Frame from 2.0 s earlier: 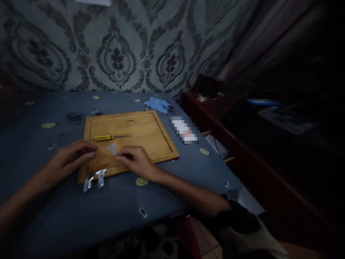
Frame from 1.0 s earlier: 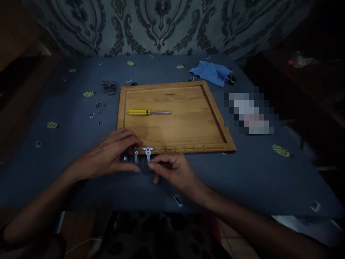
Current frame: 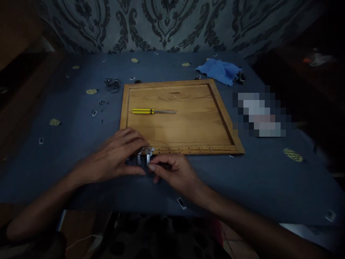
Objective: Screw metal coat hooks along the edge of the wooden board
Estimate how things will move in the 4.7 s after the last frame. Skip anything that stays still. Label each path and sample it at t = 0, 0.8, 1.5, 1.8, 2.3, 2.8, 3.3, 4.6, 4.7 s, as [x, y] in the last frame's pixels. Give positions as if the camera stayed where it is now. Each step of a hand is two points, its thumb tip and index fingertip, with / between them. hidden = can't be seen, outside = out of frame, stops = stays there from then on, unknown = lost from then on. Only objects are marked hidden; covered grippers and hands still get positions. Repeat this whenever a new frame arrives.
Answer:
left hand: [148, 172]/[150, 149] [152, 164]/[151, 151] [154, 162]/[153, 148] [155, 161]/[154, 147] [153, 161]/[152, 149] [152, 160]/[153, 148] [152, 161]/[152, 149] [153, 164]/[151, 151] [153, 164]/[151, 151]
right hand: [148, 166]/[148, 174] [152, 162]/[150, 172] [166, 158]/[153, 153] [165, 158]/[152, 153] [164, 158]/[152, 155] [164, 159]/[153, 155] [164, 159]/[152, 154] [161, 161]/[152, 157] [161, 161]/[151, 157]

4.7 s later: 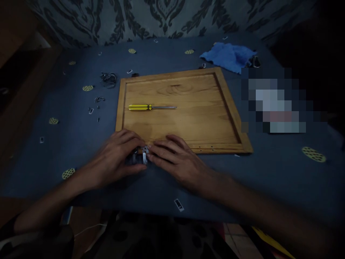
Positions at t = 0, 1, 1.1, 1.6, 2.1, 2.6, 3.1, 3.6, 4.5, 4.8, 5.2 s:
left hand: [148, 165]/[146, 151] [109, 118]/[110, 117] [111, 122]/[114, 121] [115, 123]/[118, 121] [116, 122]/[118, 121] [137, 172]/[138, 147] [138, 167]/[139, 149] [138, 168]/[140, 150] [138, 169]/[140, 149] [136, 171]/[138, 146] [91, 110]/[93, 109]

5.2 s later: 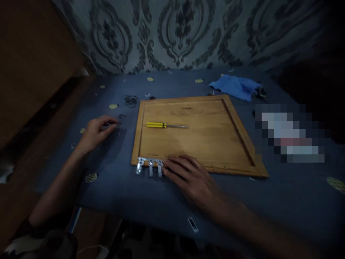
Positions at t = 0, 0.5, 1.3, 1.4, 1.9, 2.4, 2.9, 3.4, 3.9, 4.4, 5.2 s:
small screw: hidden hidden hidden hidden hidden [148, 144] [157, 152] [161, 162] stops
left hand: [118, 125]/[117, 123] [114, 122]/[112, 118] [112, 126]/[114, 128] [111, 126]/[112, 129] [107, 125]/[110, 128] [148, 145]/[147, 144] [162, 153]/[159, 153] [164, 161]/[163, 162] [165, 160]/[164, 162] [165, 162]/[166, 161] [166, 180]/[161, 163]

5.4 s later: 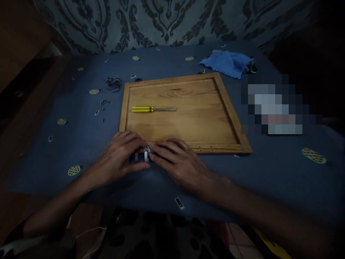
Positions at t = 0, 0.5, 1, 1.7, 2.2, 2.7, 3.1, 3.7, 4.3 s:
yellow and black screwdriver: [154, 109] [154, 109] [148, 110] [189, 106] [177, 132] [173, 134] [162, 133] [136, 129] [136, 126]
right hand: [158, 159]/[147, 156] [159, 162]/[147, 157] [157, 114]/[149, 111] [173, 108]/[185, 103] [160, 138]/[167, 138] [156, 140]/[163, 137] [142, 140]/[150, 140] [115, 145]/[130, 140] [114, 141]/[125, 136]

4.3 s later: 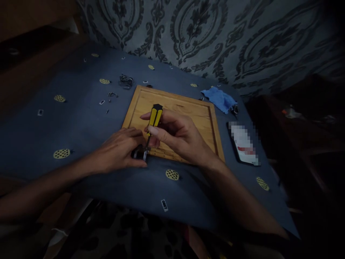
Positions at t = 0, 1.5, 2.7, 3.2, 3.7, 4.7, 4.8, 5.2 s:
yellow and black screwdriver: [153, 124] [152, 125] [162, 125] [159, 126] [156, 124] [154, 123] [156, 124] [158, 124]
right hand: [145, 131]/[146, 130] [141, 130]/[149, 122] [146, 127]/[163, 126] [146, 130]/[160, 127] [146, 127]/[154, 123] [148, 127]/[155, 121] [146, 131]/[158, 121] [147, 131]/[157, 125]

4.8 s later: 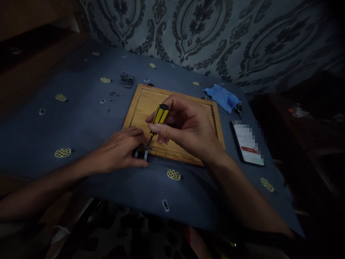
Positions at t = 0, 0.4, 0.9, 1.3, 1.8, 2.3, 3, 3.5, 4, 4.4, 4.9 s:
yellow and black screwdriver: [157, 123] [160, 123] [164, 121] [161, 123] [160, 124] [161, 124] [164, 127] [164, 126] [176, 118] [167, 123] [162, 125]
right hand: [147, 130]/[160, 120] [148, 130]/[159, 124] [148, 124]/[168, 119] [146, 126]/[168, 122] [151, 128]/[151, 118] [153, 126]/[148, 112] [152, 131]/[158, 124] [151, 133]/[158, 122] [163, 111]/[177, 117] [151, 123]/[167, 125] [154, 128]/[152, 118]

